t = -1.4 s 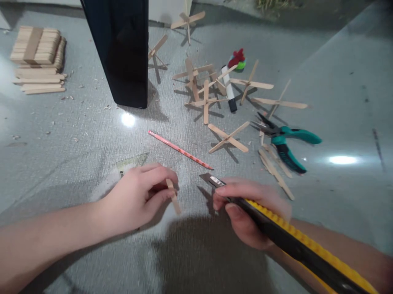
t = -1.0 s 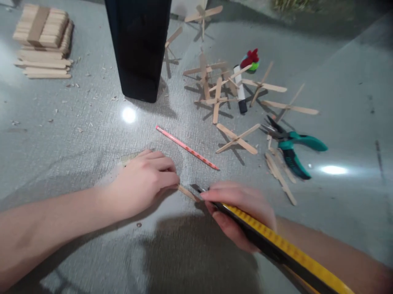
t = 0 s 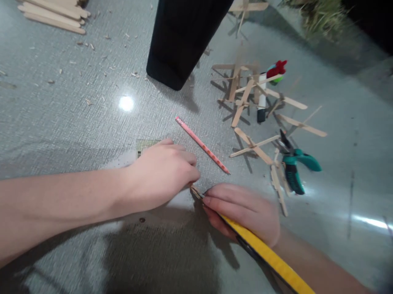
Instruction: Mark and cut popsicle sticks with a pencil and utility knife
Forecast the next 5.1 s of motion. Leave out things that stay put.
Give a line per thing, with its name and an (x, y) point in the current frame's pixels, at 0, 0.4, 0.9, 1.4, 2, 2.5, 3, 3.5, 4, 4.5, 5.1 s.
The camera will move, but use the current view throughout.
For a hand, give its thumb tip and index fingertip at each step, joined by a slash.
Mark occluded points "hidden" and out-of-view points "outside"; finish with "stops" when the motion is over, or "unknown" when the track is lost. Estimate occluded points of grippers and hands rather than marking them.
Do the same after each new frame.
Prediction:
yellow and black utility knife: (261, 252) (244, 256) (237, 258) (236, 268) (220, 261) (209, 256) (212, 257) outside (324, 278) (297, 252) (274, 236)
wooden popsicle stick: (195, 190) (194, 191) (195, 190) (206, 197) (222, 234) (209, 240) (214, 235) (219, 163) (208, 183) (198, 180) (197, 182)
left hand: (187, 181)/(183, 187) (180, 179)/(181, 188) (181, 180)/(182, 187) (196, 183)/(183, 191) (199, 225)/(185, 231) (205, 242)/(190, 243) (203, 231)/(191, 234) (196, 159)/(200, 163) (197, 176)/(202, 182) (189, 172)/(188, 177) (189, 170)/(187, 179)
right hand: (210, 208)/(201, 208) (205, 212)/(198, 212) (202, 208)/(196, 212) (199, 217)/(195, 223) unknown

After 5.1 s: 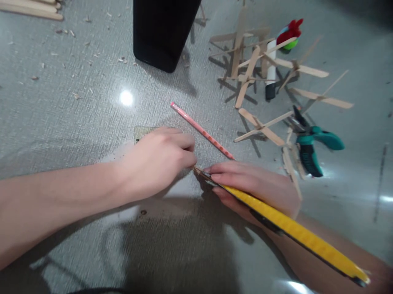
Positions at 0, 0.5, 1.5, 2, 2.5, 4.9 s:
yellow and black utility knife: (282, 223) (268, 231) (258, 240) (235, 252) (211, 241) hidden
wooden popsicle stick: (198, 171) (197, 170) (197, 169) (216, 190) (214, 224) (218, 173)
left hand: (188, 160)/(187, 169) (189, 160)/(185, 170) (189, 161)/(186, 167) (205, 176)/(210, 183) (208, 222)/(195, 223) (189, 174)/(193, 180)
right hand: (215, 185)/(209, 183) (214, 190)/(198, 188) (205, 187)/(200, 185) (207, 214)/(206, 224) (209, 211)/(202, 217) unknown

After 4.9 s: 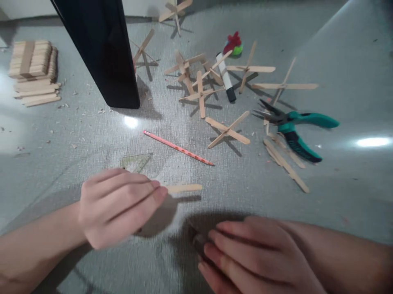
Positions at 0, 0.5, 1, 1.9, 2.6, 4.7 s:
yellow and black utility knife: hidden (224, 237) (239, 231) (273, 218) (229, 228) (220, 226)
wooden popsicle stick: (179, 189) (179, 199) (181, 191) stops
left hand: (155, 194)/(160, 198) (156, 226)/(161, 217) (158, 210)/(156, 221) (175, 205)/(192, 176) (177, 207)/(191, 177) (175, 204)/(195, 176)

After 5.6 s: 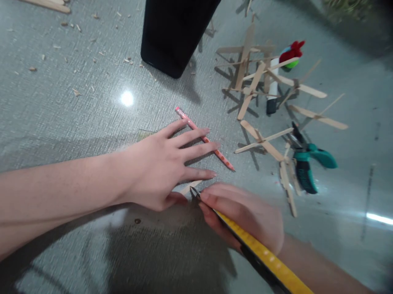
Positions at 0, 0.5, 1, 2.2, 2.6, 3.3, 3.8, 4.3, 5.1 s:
yellow and black utility knife: (258, 252) (256, 258) (268, 252) (271, 257) (265, 258) (262, 261) (314, 255) (331, 261) (340, 277)
wooden popsicle stick: (190, 186) (191, 186) (191, 186) (190, 187) (190, 187) (190, 187) (181, 194) (183, 213) (189, 194)
left hand: (182, 199)/(213, 175) (185, 199)/(214, 176) (184, 200)/(214, 176) (187, 201)/(214, 176) (186, 201)/(213, 176) (187, 199)/(214, 176) (190, 208)/(197, 175) (187, 197)/(180, 199) (178, 202)/(199, 196)
right hand: (210, 205)/(198, 205) (211, 211)/(204, 226) (211, 203)/(203, 211) (209, 204)/(201, 204) (207, 204)/(198, 203) (210, 208)/(200, 223) (224, 203)/(223, 199) (230, 203)/(233, 200) (243, 218)/(243, 220)

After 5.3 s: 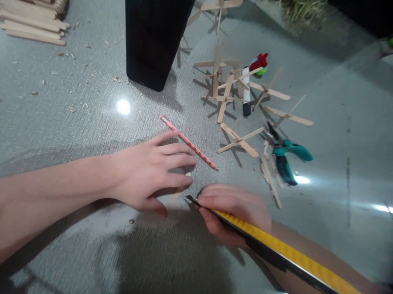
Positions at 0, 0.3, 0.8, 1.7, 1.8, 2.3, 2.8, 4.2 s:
yellow and black utility knife: (270, 247) (261, 240) (253, 237) (239, 242) (239, 243) (239, 246) (240, 239) (260, 239)
left hand: (171, 215)/(191, 185) (176, 209)/(198, 176) (174, 209)/(198, 175) (175, 205)/(201, 178) (177, 203)/(201, 176) (178, 205)/(201, 177) (178, 206)/(201, 177) (179, 178)/(173, 186)
right hand: (205, 207)/(198, 207) (194, 203)/(188, 204) (194, 201)/(187, 203) (194, 209)/(196, 225) (193, 209)/(208, 232) (193, 210)/(201, 230) (197, 206)/(186, 207) (201, 201)/(195, 201)

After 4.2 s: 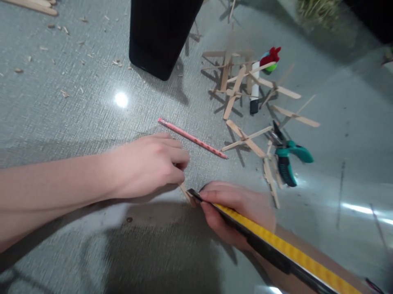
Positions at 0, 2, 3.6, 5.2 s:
yellow and black utility knife: (270, 245) (266, 239) (267, 250) (253, 250)
left hand: (181, 176)/(173, 184) (172, 173)/(175, 185) (171, 170)/(171, 185) unknown
right hand: (204, 200)/(199, 201) (210, 201)/(203, 201) (212, 209)/(202, 206) (204, 207)/(192, 203)

